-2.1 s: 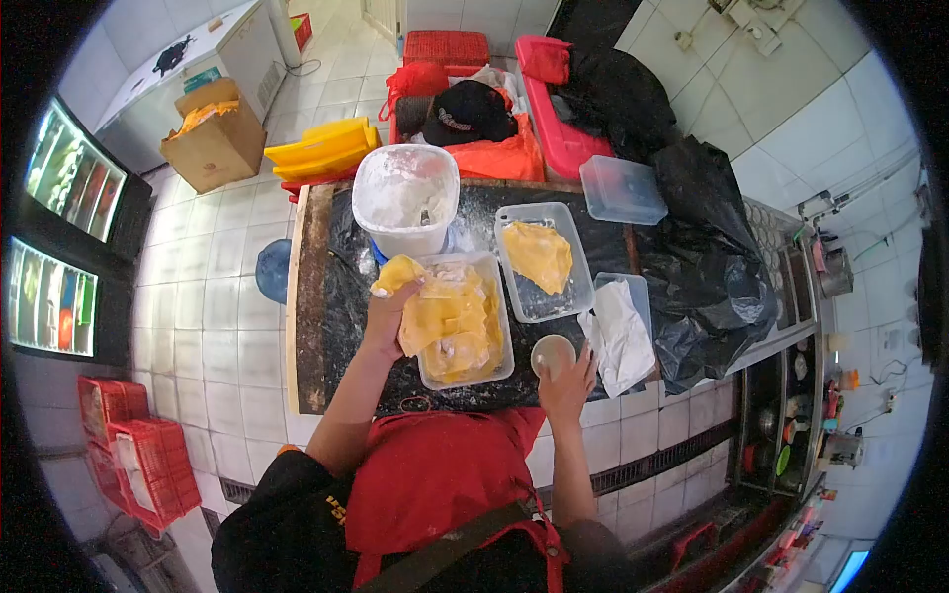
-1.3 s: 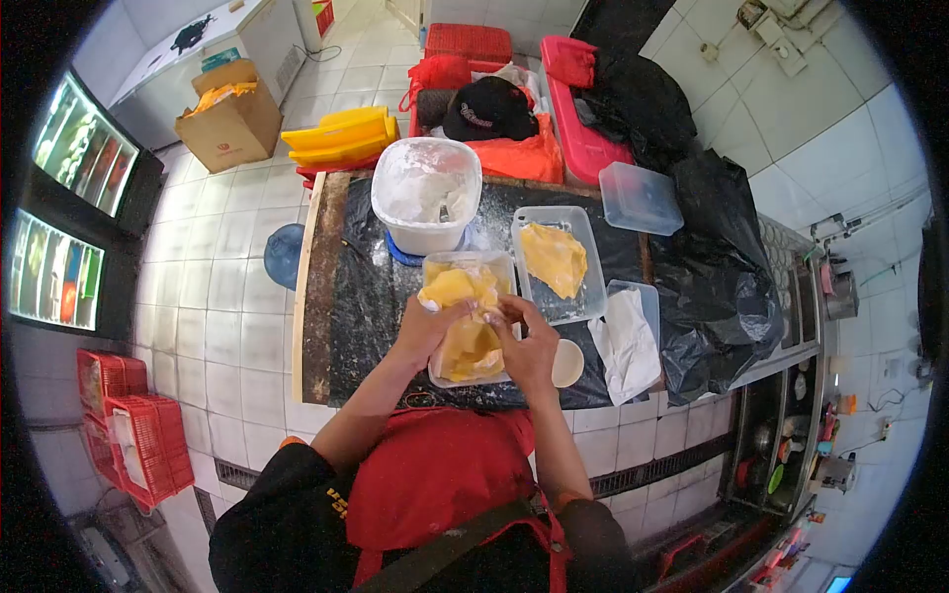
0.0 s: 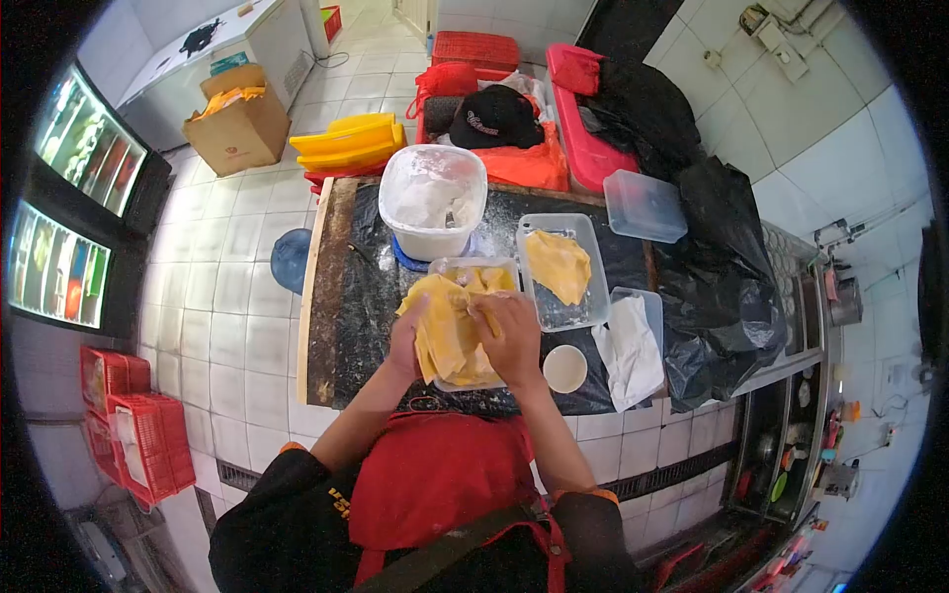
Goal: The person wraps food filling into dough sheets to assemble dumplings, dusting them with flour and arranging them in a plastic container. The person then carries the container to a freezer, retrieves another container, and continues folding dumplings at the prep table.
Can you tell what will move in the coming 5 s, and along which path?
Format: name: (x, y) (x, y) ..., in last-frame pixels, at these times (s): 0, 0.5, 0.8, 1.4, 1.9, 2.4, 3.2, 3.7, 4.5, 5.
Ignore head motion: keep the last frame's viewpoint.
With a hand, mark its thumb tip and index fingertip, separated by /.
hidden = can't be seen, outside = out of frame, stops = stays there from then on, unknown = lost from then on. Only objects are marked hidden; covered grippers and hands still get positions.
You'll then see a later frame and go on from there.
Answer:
stack of yellow dough wrappers: (442, 323) (466, 325) (464, 324) (465, 328) (460, 360) (444, 340) (466, 326) (472, 335) (476, 356) (439, 349)
left hand: (424, 297)/(453, 286) (467, 313)/(467, 299) (473, 317)/(471, 299) (478, 325)/(476, 308) (478, 363)/(480, 334) (426, 304)/(451, 301) (460, 308)/(465, 298) (484, 332)/(482, 308) (490, 350)/(485, 297) (423, 325)/(435, 321)
right hand: (477, 313)/(480, 300) (524, 342)/(538, 327) (547, 373)/(562, 360) (497, 340)/(503, 326) (504, 311)/(508, 297) (495, 294)/(501, 272) (538, 356)/(546, 349) (516, 352)/(514, 327) (498, 338)/(501, 322) (494, 307)/(500, 285)

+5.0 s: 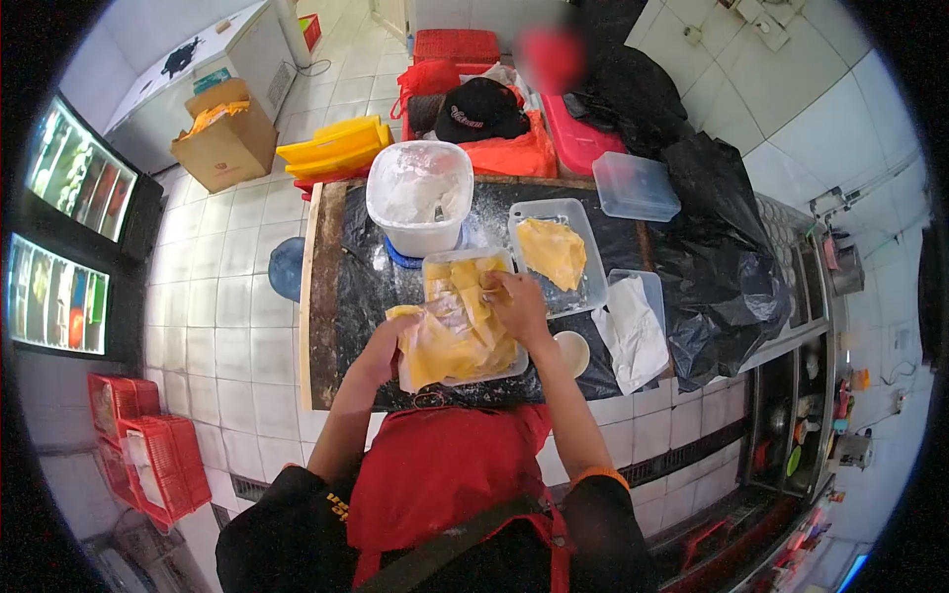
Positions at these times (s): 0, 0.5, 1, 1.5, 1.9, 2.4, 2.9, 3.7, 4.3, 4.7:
stack of yellow dough wrappers: (437, 344) (461, 327) (420, 305) (469, 329) (475, 354) (415, 366) (392, 360) (463, 335) (421, 312) (452, 318)
left hand: (419, 321)/(432, 316) (453, 309)/(466, 298) (414, 280)/(417, 275) (479, 324)/(463, 270) (486, 346)/(470, 280) (467, 369)/(483, 345) (440, 354)/(450, 326) (453, 328)/(466, 296) (419, 291)/(422, 287) (461, 316)/(456, 296)
right hand: (490, 298)/(494, 276) (484, 318)/(496, 293) (556, 366)/(572, 353) (496, 326)/(498, 307) (497, 337)/(501, 319) (494, 316)/(499, 294) (493, 315)/(497, 296) (496, 327)/(506, 311) (554, 350)/(563, 338) (533, 346)/(527, 329)

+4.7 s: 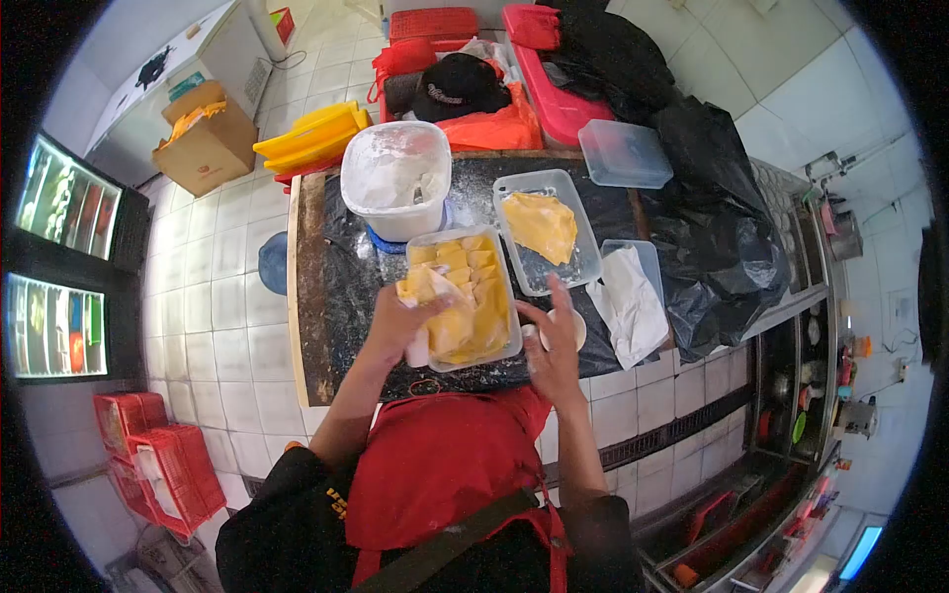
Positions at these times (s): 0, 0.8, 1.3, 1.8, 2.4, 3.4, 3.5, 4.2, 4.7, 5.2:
stack of yellow dough wrappers: (437, 304) (468, 337) (433, 339) (391, 366) (342, 341) (318, 329) (320, 333) (339, 320) (347, 318) (399, 312)
metal spoon: (418, 190) (418, 190) (418, 190) (418, 190) (409, 195) (416, 166) (434, 167) (526, 267) (541, 214) (419, 188)
left hand: (447, 302)/(441, 280) (475, 338)/(466, 269) (439, 329)/(443, 303) (444, 368)/(460, 346) (323, 307)/(331, 283) (295, 329)/(295, 301) (293, 326)/(296, 302) (320, 315)/(326, 284) (322, 318)/(332, 275) (378, 308)/(401, 260)
right hand: (524, 328)/(516, 310) (487, 327)/(494, 297) (488, 319)/(485, 295) (483, 314)/(480, 298) (421, 187)/(408, 189) (440, 147)/(437, 155) (465, 152)/(462, 160) (552, 271)/(549, 273) (534, 210)/(531, 207) (426, 301)/(421, 257)

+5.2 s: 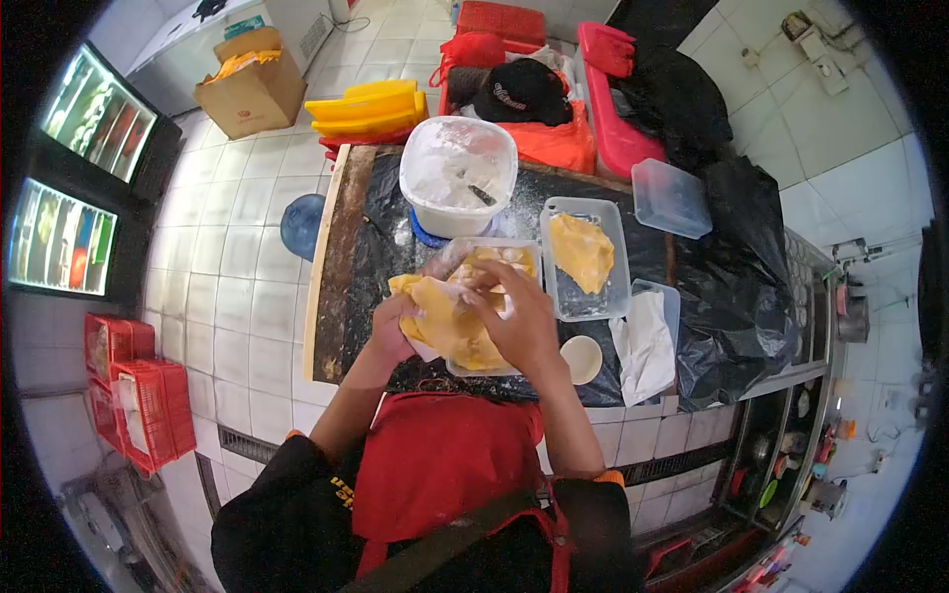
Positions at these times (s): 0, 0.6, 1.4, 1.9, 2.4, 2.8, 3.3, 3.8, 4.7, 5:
stack of yellow dough wrappers: (439, 314) (439, 314) (406, 308) (413, 286) (499, 295) (490, 304) (454, 297) (480, 309) (453, 345) (442, 323)
small batch of yellow dough sheets: (581, 252) (581, 252) (575, 249) (583, 240) (511, 278) hidden hidden hidden hidden hidden
left hand: (418, 306)/(449, 261) (414, 293)/(450, 261) (380, 293)/(405, 253) (381, 262)/(409, 240) (467, 250)/(510, 243) (481, 266)/(511, 263) (460, 272)/(459, 262) (504, 317)/(496, 290) (474, 323)/(473, 315) (417, 286)/(440, 284)
right hand: (471, 310)/(475, 265) (470, 310)/(474, 283) (577, 228)/(580, 215) (598, 222)/(605, 204) (527, 257)/(533, 233) (516, 300)/(526, 285) (576, 368)/(590, 356) (515, 319)/(518, 294) (494, 257)/(495, 241) (491, 258)/(492, 243)

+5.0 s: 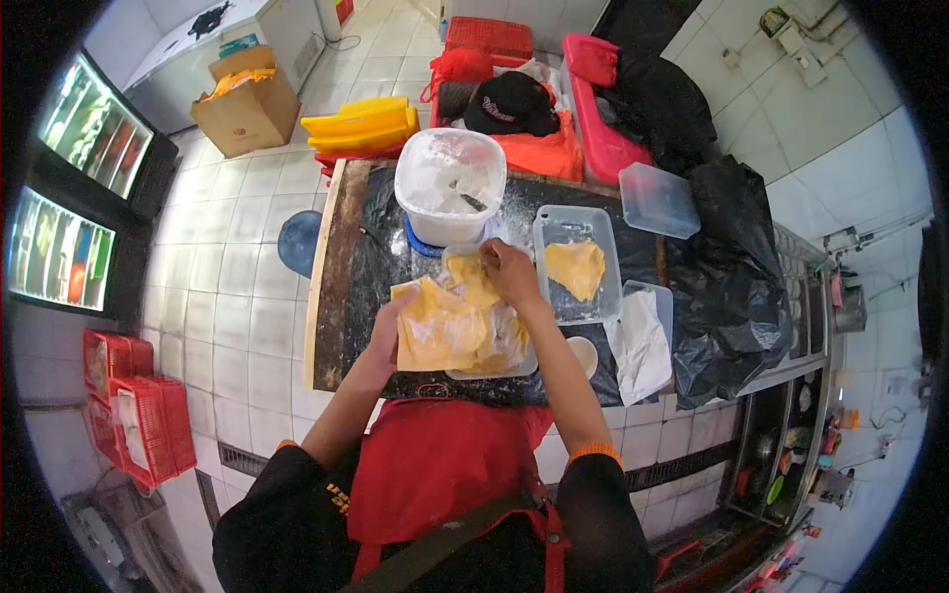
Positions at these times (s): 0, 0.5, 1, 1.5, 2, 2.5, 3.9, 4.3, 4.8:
stack of yellow dough wrappers: (439, 326) (472, 314) (463, 315) (476, 324) (475, 324) (458, 348) (479, 321) stops
left hand: (413, 290)/(436, 289) (466, 289)/(485, 285) (477, 305)/(477, 292) (498, 321)/(491, 294) (490, 315)/(483, 273) (476, 326)/(477, 301) (487, 316)/(484, 298) (497, 329)/(490, 300) (487, 323)/(474, 269)
right hand: (484, 263)/(485, 249) (492, 302)/(499, 286) (572, 352)/(585, 346) (506, 336)/(505, 311) (509, 324)/(513, 312) (514, 294)/(524, 282) (562, 346)/(575, 339) (519, 351)/(517, 326) (503, 332)/(511, 315)

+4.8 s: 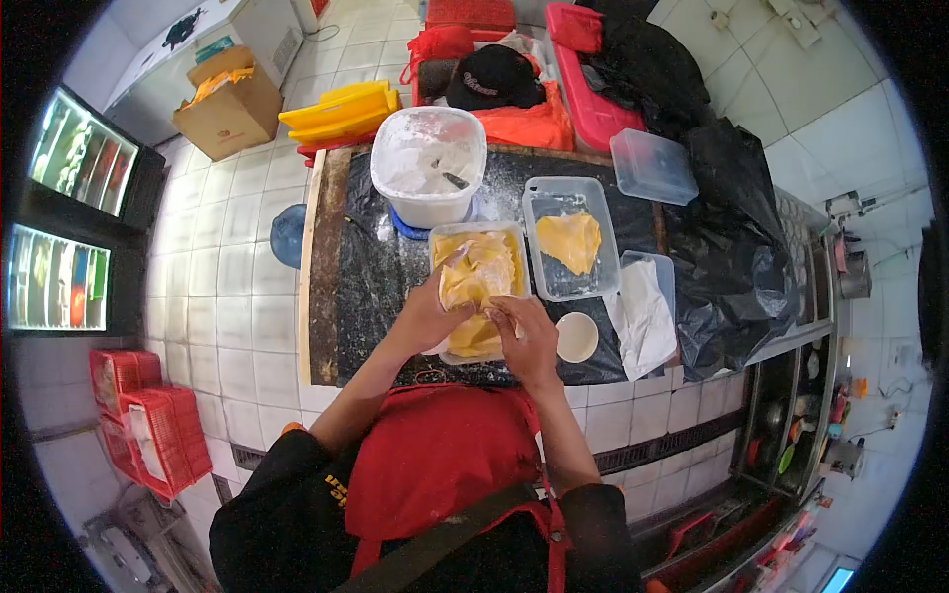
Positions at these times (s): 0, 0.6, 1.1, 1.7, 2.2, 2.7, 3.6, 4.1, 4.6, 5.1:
stack of yellow dough wrappers: (469, 311) (426, 349) (414, 305) (459, 292) (471, 303) (469, 311) (426, 359) (425, 332) (463, 319) (468, 318)
left hand: (476, 306)/(459, 250) (462, 328)/(447, 262) (400, 290)/(423, 269) (464, 292)/(467, 262) (457, 271)/(472, 266) (490, 310)/(485, 282) (446, 347)/(444, 312) (444, 305)/(453, 296) (464, 316)/(475, 292) (463, 291)/(487, 282)
right hand: (494, 314)/(500, 296) (483, 274)/(483, 250) (487, 269)/(498, 243) (491, 293)/(498, 279) (568, 329)/(579, 315) (499, 322)/(502, 291) (489, 294)/(492, 275) (490, 292)/(503, 270) (485, 311)/(495, 284) (491, 316)/(492, 293)

